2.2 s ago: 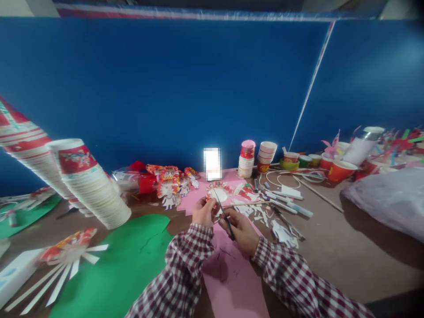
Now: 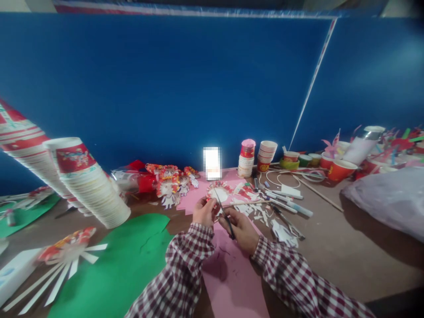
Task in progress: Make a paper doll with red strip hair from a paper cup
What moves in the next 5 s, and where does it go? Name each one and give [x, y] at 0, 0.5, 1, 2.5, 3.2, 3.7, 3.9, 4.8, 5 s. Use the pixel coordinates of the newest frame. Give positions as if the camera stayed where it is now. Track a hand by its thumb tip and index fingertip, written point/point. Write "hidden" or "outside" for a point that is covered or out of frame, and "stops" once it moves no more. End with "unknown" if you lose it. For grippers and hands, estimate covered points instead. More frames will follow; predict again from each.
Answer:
paper doll with red strip hair: [217, 196] [207, 190] [210, 192] [213, 195] stops
left hand: [217, 197]/[212, 198] [205, 193]/[200, 193] [207, 193]/[202, 196] [209, 195]/[206, 196] stops

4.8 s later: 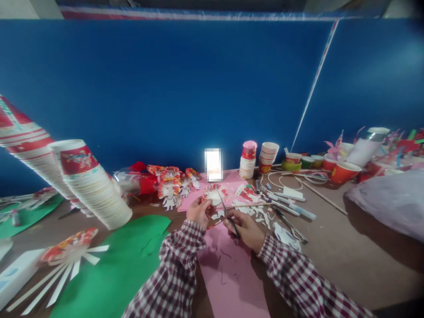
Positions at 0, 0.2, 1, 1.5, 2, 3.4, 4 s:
left hand: [212, 199]/[208, 197] [213, 199]/[209, 198] [212, 199]/[209, 198] [213, 200]/[209, 199] [213, 199]/[209, 198] [220, 202]/[213, 198] [224, 203]/[216, 200]

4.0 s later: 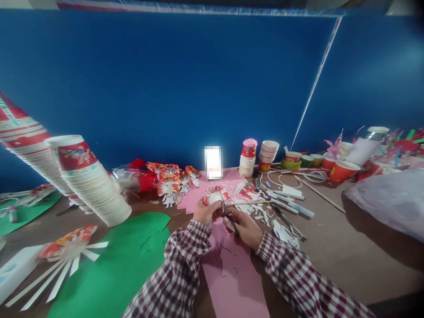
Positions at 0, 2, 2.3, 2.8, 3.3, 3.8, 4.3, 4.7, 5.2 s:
right hand: [224, 220]/[220, 218] [226, 216]/[226, 222] [224, 218]/[223, 220] [225, 217]/[222, 219] [228, 214]/[228, 221] [228, 214]/[228, 222] [225, 218]/[225, 221] [227, 217]/[225, 221] [226, 217]/[223, 218]

